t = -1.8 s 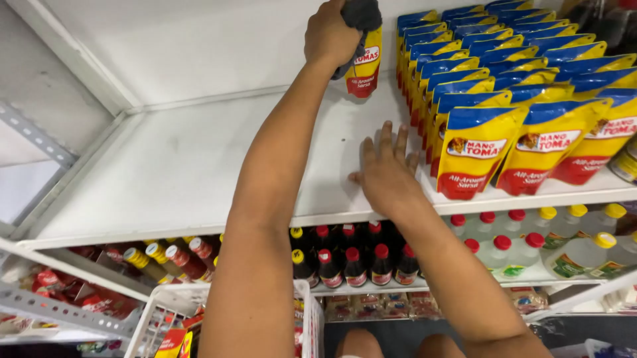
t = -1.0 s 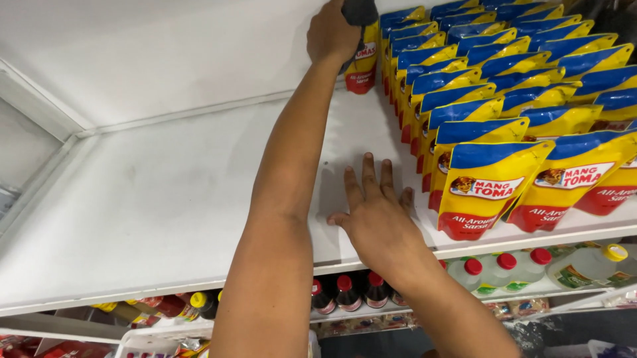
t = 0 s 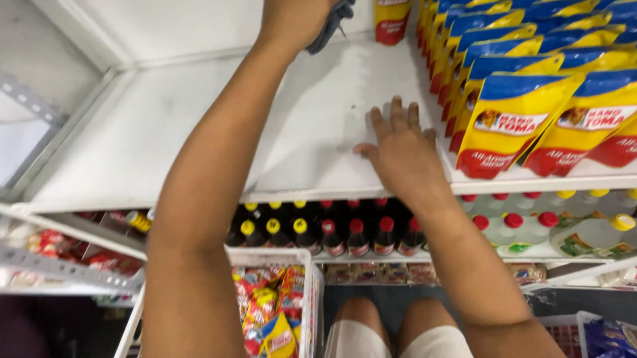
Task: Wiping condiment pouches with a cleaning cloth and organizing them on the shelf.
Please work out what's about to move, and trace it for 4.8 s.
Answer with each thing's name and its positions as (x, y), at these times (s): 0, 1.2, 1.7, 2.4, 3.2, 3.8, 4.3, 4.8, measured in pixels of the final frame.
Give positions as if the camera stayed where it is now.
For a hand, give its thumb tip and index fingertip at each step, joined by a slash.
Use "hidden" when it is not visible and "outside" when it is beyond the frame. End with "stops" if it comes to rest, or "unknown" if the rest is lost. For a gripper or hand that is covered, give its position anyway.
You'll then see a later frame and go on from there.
dark gray cleaning cloth: hidden (254, 322) (263, 354) outside (303, 351) (322, 330) (346, 202) outside
yellow Mang Tomas sauce pouch: (280, 339) (280, 339) outside outside (365, 307) (385, 283) (382, 193) (359, 1)
right hand: (356, 150)/(375, 111) (257, 303)/(256, 298) (256, 304)/(258, 301) (274, 341)/(267, 343) (397, 281)/(362, 275) (423, 261)/(398, 267) (410, 169)/(395, 171) (355, 132)/(361, 117)

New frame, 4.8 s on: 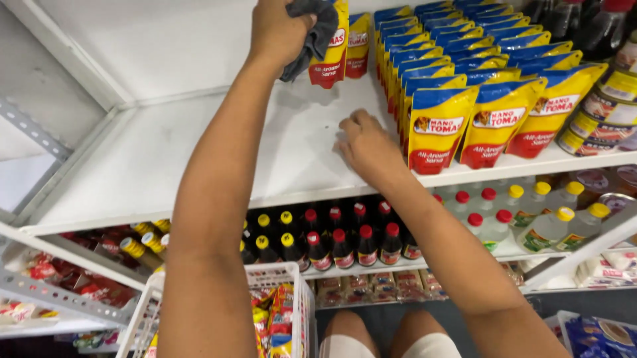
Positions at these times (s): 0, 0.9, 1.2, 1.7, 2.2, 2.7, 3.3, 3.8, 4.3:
dark gray cleaning cloth: (313, 32) (353, 40) (354, 41) (302, 27) (164, 312) outside outside outside (214, 350)
yellow Mang Tomas sauce pouch: (331, 44) (363, 48) (364, 49) (354, 41) hidden hidden hidden hidden hidden
yellow Mang Tomas sauce pouch: outside outside outside outside outside outside outside (166, 355) (282, 342)
left hand: (313, 18)/(305, 4) (353, 29)/(350, 23) (354, 26)/(347, 20) (299, 4)/outside (178, 331)/(164, 285) outside outside outside outside/(220, 337)
right hand: (336, 147)/(341, 134) (334, 163)/(345, 127) (334, 164)/(347, 127) (332, 161)/(344, 133) (259, 298)/(252, 280) outside outside (226, 352)/outside (291, 340)/(281, 319)

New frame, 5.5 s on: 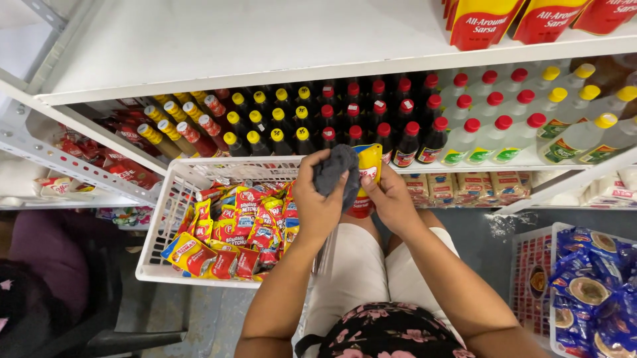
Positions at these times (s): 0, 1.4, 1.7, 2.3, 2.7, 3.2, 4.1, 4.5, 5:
dark gray cleaning cloth: (337, 171) (401, 199) (355, 190) (388, 21) outside outside outside outside outside
yellow Mang Tomas sauce pouch: (365, 179) (424, 151) (408, 136) (401, 51) outside outside outside outside outside
left hand: (346, 171)/(329, 152) (402, 215)/(400, 184) (364, 202)/(359, 176) (386, 30)/outside outside outside outside outside outside
right hand: (366, 175)/(357, 163) (420, 138)/(389, 135) (438, 114)/(409, 125) (425, 24)/(417, 18) (403, 6)/outside (379, 5)/outside outside stops

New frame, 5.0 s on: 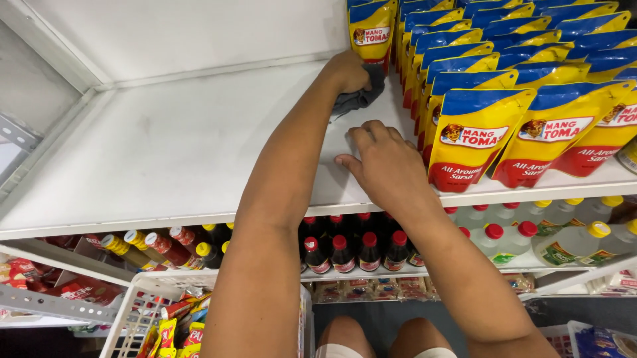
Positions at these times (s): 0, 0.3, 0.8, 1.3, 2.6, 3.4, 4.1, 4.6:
dark gray cleaning cloth: (360, 89) (355, 86) (214, 269) outside outside outside outside (272, 345)
left hand: (370, 88)/(362, 74) (365, 86)/(357, 71) (221, 279)/(219, 241) outside outside/(211, 351) outside outside outside/(275, 342)
right hand: (339, 161)/(353, 134) (340, 158)/(354, 137) (277, 248)/(278, 242) outside (230, 346)/(233, 337) (229, 354)/(232, 344) outside/(228, 352) (306, 318)/(287, 306)

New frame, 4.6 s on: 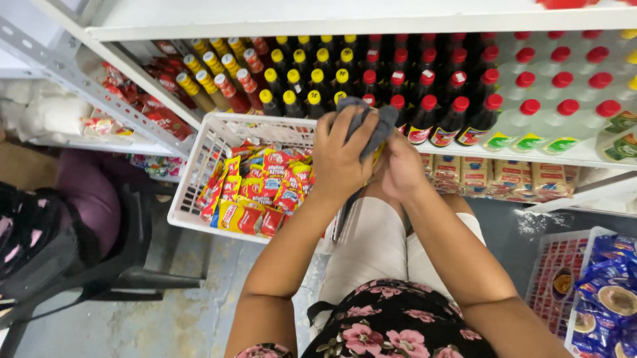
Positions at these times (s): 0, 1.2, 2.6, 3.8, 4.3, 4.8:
dark gray cleaning cloth: (368, 121) (408, 131) outside outside (302, 80) (316, 206)
yellow Mang Tomas sauce pouch: (379, 152) (475, 98) outside outside hidden hidden
left hand: (373, 144)/(374, 115) (416, 135)/(421, 110) outside outside (305, 81)/(301, 53) (319, 202)/(319, 194)
right hand: (386, 128)/(369, 117) (536, 61)/(511, 73) outside outside (336, 106)/(329, 88) (315, 155)/(314, 148)

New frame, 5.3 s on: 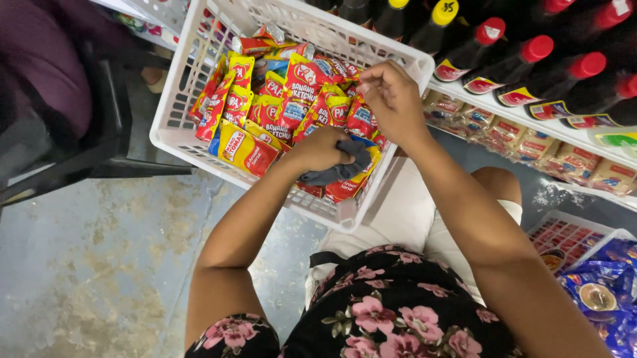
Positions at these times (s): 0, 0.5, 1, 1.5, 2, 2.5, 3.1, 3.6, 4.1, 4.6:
dark gray cleaning cloth: (341, 163) (339, 170) (517, 142) (627, 136) (536, 203) outside outside hidden hidden hidden
yellow Mang Tomas sauce pouch: (356, 176) (396, 176) (544, 184) (622, 201) outside outside outside hidden hidden hidden
left hand: (349, 162)/(349, 150) (347, 171)/(349, 148) (519, 158)/(538, 119) (581, 160)/outside (514, 200)/(566, 185) outside outside unknown
right hand: (363, 85)/(362, 80) (422, 154)/(367, 109) (556, 119)/(530, 85) (612, 123)/(588, 90) outside outside outside unknown

